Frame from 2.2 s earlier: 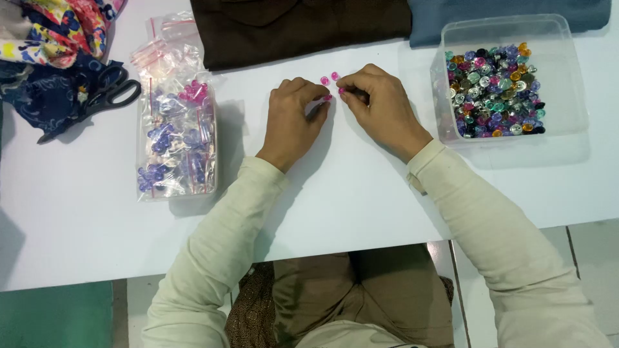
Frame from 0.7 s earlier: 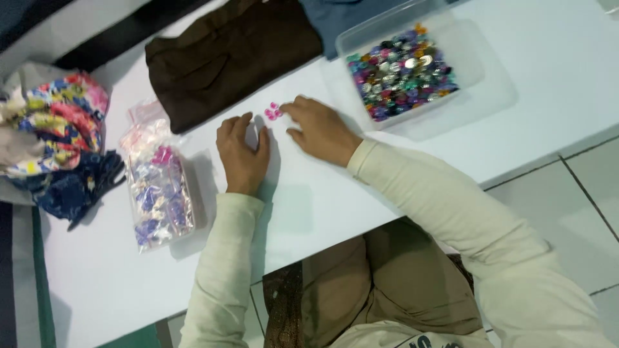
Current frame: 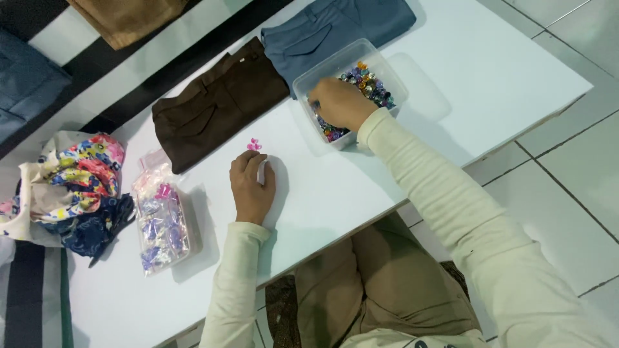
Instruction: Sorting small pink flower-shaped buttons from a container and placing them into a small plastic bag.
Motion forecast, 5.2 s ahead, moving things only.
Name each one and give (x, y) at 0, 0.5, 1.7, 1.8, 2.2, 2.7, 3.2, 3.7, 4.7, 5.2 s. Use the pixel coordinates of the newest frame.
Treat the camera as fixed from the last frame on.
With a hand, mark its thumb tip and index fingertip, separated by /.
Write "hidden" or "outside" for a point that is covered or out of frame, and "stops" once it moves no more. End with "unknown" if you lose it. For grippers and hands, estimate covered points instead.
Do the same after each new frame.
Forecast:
pink flower button: hidden hidden hidden hidden hidden (324, 81) (266, 115) (259, 155) stops
pink flower button: hidden hidden hidden hidden hidden (330, 79) (326, 71) (267, 150) (270, 147) (265, 148)
left hand: (266, 164)/(265, 156) (330, 102)/(330, 101) (310, 76)/(325, 66) (310, 80)/(324, 68) (313, 90)/(326, 82) (322, 83)/(325, 58) (259, 118)/(263, 113) (255, 160)/(248, 150) (245, 157)/(244, 152) (245, 156)/(245, 148)
right hand: (330, 107)/(324, 107) (356, 67)/(347, 70) (355, 73)/(343, 68) (345, 84)/(335, 82) (353, 92)/(346, 99) (326, 81)/(320, 71) (315, 68)/(317, 66) (258, 148)/(256, 148) (262, 146)/(257, 142) (259, 144)/(254, 142)

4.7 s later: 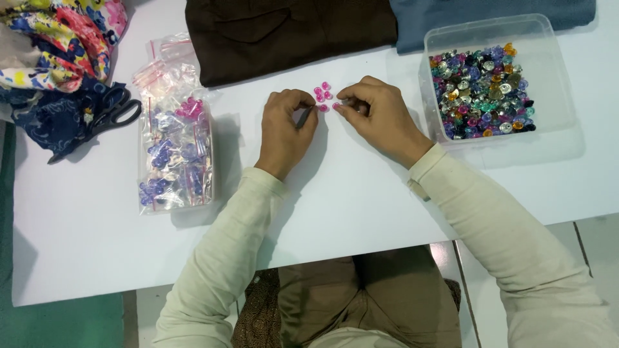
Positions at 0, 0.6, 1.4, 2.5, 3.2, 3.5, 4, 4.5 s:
left hand: (313, 111)/(315, 106) (312, 109)/(316, 99) (297, 118)/(297, 96) (436, 97)/(439, 97) (451, 76)/(473, 58) (426, 65)/(438, 67) (440, 89)/(443, 92) (444, 72)/(443, 76)
right hand: (342, 108)/(338, 99) (341, 104)/(333, 97) (356, 123)/(356, 87) (401, 226)/(404, 226) (489, 81)/(483, 75) (479, 52)/(459, 47) (519, 80)/(498, 61) (528, 81)/(493, 70)

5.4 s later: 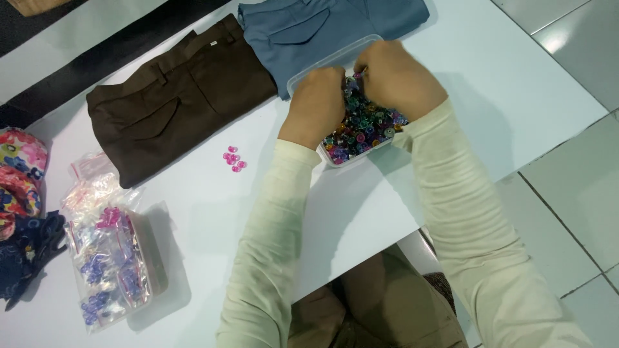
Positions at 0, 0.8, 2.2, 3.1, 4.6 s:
left hand: (319, 102)/(335, 97) (296, 80)/(310, 80) (223, 192)/(221, 188) (229, 190)/(216, 177) (62, 183)/(72, 170)
right hand: (377, 76)/(362, 85) (325, 111)/(322, 114) (241, 188)/(238, 185) (237, 189)/(231, 173) (245, 187)/(240, 177)

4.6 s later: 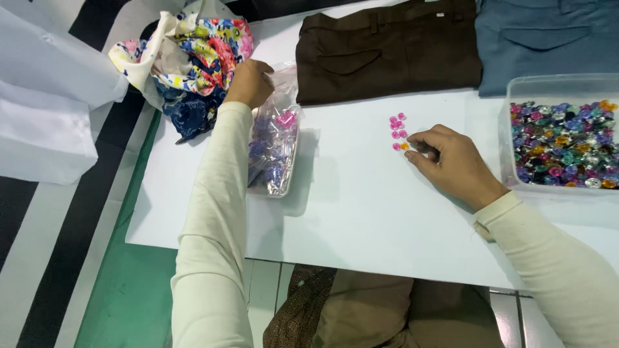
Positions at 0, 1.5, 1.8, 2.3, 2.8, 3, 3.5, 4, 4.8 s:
small clear zip bag: (278, 75) (433, 113) (401, 138) (409, 142) (407, 122) (394, 122) (396, 113) (402, 128) (406, 132)
left hand: (263, 76)/(272, 71) (413, 140)/(416, 108) (380, 118)/(403, 117) (406, 133)/(413, 142) (408, 139)/(408, 137) (411, 145)/(410, 145) (406, 141)/(405, 142) (411, 141)/(406, 142) (406, 140)/(403, 136)
right hand: (409, 155)/(408, 144) (434, 115)/(427, 118) (403, 139)/(397, 148) (423, 135)/(423, 151) (400, 145)/(413, 138) (409, 138)/(409, 142) (410, 135)/(412, 135) (419, 128)/(408, 138) (414, 134)/(408, 132)

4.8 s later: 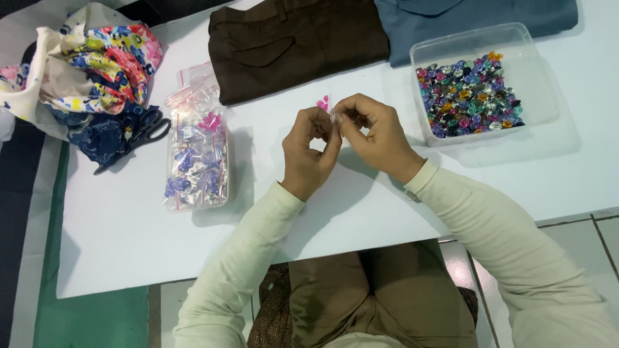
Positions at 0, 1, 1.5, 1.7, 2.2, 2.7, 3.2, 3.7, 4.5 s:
small clear zip bag: (333, 116) (331, 129) (326, 130) (317, 132) (322, 129) (312, 123) (306, 122) stops
left hand: (335, 123)/(330, 121) (338, 150)/(338, 107) (344, 147)/(329, 103) (341, 146)/(325, 110) (341, 143)/(327, 113) (326, 131)/(314, 108) (313, 141)/(305, 104) (330, 133)/(335, 128) (417, 68)/(426, 72)
right hand: (340, 116)/(334, 115) (336, 141)/(333, 138) (337, 147)/(331, 140) (336, 148)/(331, 141) (338, 132)/(342, 135) (341, 122)/(340, 121) (338, 134)/(335, 117) (345, 131)/(343, 132) (492, 79)/(464, 73)

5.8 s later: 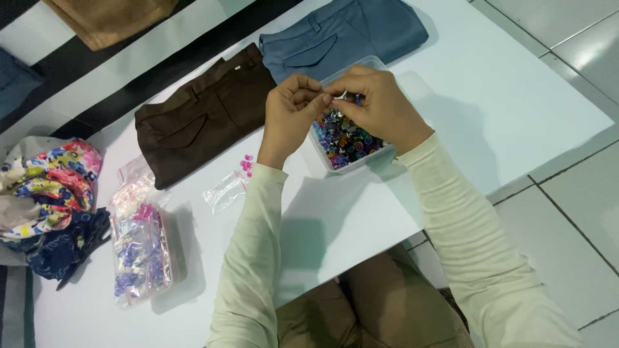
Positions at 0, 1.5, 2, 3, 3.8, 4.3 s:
small clear zip bag: (224, 193) (225, 191) (212, 186) (204, 187) (207, 189) (198, 191)
pink flower button: (250, 175) (250, 175) (250, 175) (250, 175) (220, 176) hidden
pink flower button: (330, 99) (254, 184) (225, 180) hidden hidden (198, 198)
left hand: (330, 95)/(321, 91) (243, 201)/(226, 178) (235, 187)/(213, 168) (228, 187)/(203, 167) (233, 189)/(209, 166) (222, 184)/(200, 168)
right hand: (330, 102)/(321, 95) (260, 182)/(251, 173) (226, 182)/(224, 171) (249, 193)/(245, 178) (217, 180)/(208, 179) (220, 164)/(210, 160)

